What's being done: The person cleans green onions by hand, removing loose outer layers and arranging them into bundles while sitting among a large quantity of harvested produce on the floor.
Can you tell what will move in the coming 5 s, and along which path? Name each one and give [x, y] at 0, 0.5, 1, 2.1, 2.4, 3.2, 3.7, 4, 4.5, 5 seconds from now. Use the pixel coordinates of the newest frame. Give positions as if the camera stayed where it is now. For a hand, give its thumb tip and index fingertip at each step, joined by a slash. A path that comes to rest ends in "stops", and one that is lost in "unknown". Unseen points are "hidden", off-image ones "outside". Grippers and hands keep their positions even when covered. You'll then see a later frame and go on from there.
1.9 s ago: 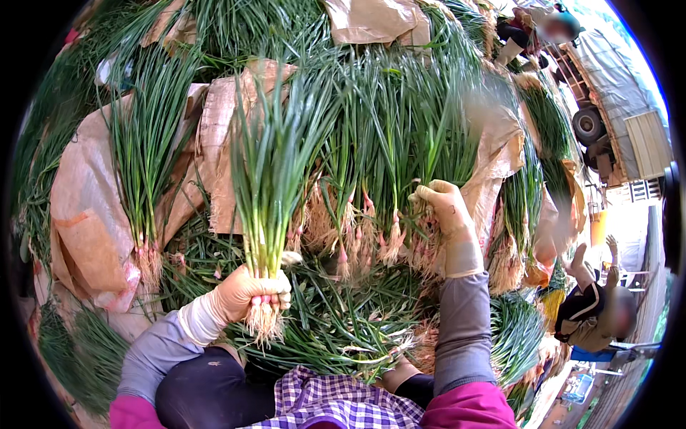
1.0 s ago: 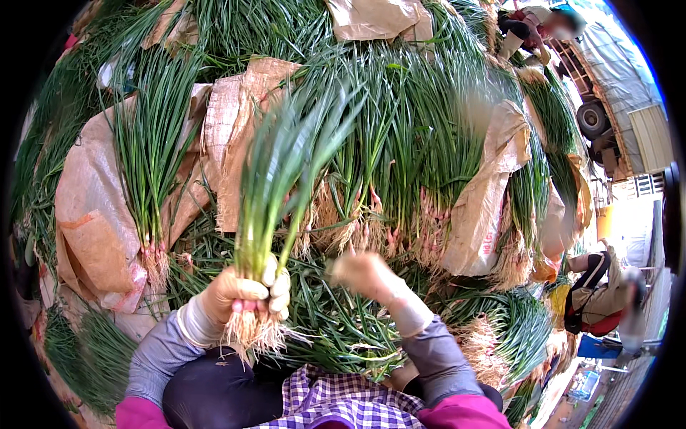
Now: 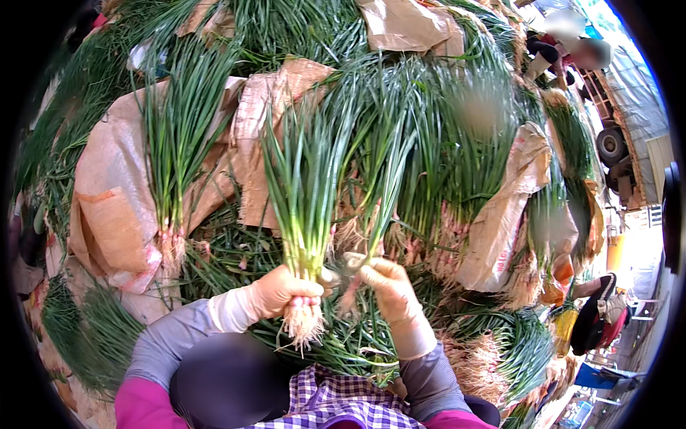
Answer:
bunch of cleaned green onions: [305, 214] [304, 216] [279, 211] [267, 199] [260, 196] [281, 209] [293, 219] [292, 220] [282, 204] [281, 207]
single green onion: [387, 204] [355, 202] hidden hidden hidden hidden hidden hidden hidden hidden
single green onion: hidden hidden [380, 188] [311, 179] [305, 179] hidden hidden hidden hidden hidden
single green onion: hidden hidden hidden hidden [382, 167] [377, 199] [347, 211] [343, 209] hidden hidden
left hand: [321, 287]/[328, 274] [317, 287]/[326, 275] [300, 274]/[306, 261] [279, 267]/[284, 246] [270, 267]/[275, 247] [296, 276]/[308, 262] [310, 287]/[324, 280] [303, 286]/[314, 272] [289, 268]/[307, 258] [289, 304]/[312, 258]
right hand: [364, 270]/[354, 260] [331, 256]/[330, 254] [365, 232]/[366, 237] [318, 206]/[329, 207] [374, 195]/[373, 193] [362, 253]/[357, 252] [336, 237]/[322, 231] [340, 230]/[336, 232] [417, 214]/[441, 211] [417, 206]/[445, 188]

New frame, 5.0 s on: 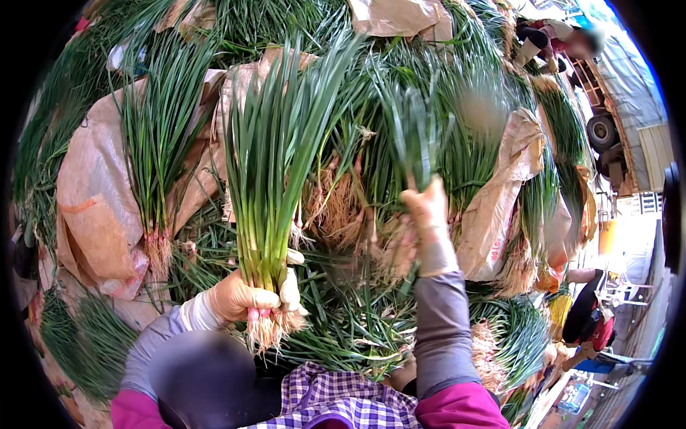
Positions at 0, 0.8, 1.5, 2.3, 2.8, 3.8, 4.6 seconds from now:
bunch of cleaned green onions: [264, 204] [267, 206] [272, 206] [289, 218] [289, 215] [268, 210] [276, 211]
handful of uncleaned green onions: [415, 172] [385, 179] stops
single green onion: hidden [429, 182] [435, 159] [358, 209] [345, 204] hidden hidden
left hand: [277, 306]/[299, 256] [277, 299]/[316, 272] [286, 285]/[310, 258] [303, 297]/[317, 282] [296, 288]/[310, 276] [279, 290]/[290, 270] [293, 290]/[307, 274]
right hand: [408, 195]/[436, 176] [422, 226]/[421, 218] [462, 198]/[459, 196] [338, 265]/[335, 259] [337, 252]/[334, 258] [320, 251]/[329, 250] [337, 226]/[341, 223]

